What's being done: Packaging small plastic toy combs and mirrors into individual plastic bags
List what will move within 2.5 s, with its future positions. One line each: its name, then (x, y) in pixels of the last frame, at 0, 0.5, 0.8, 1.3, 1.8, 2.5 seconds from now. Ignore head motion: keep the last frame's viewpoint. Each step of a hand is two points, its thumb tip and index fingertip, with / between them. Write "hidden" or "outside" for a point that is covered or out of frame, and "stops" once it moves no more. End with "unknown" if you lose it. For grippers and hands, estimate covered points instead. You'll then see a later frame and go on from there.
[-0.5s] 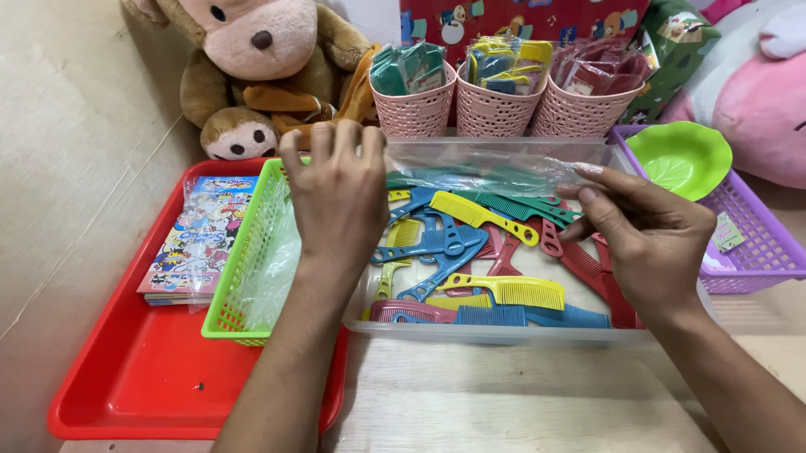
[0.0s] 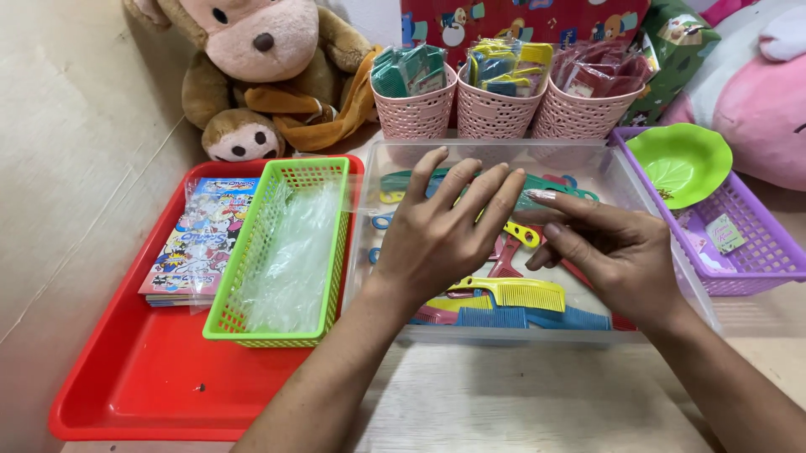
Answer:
clear plastic bag: (453, 195) (453, 204) (451, 206) (445, 202) (439, 205) (435, 202)
left hand: (503, 199)/(519, 170) (489, 200)/(510, 173) (493, 199)/(507, 174) (492, 205)/(494, 172) (491, 203)/(486, 175) (487, 200)/(486, 175)
right hand: (547, 233)/(538, 197) (551, 229)/(541, 186) (569, 214)/(559, 199) (582, 197)/(569, 187) (555, 227)/(548, 216) (552, 267)/(542, 247)

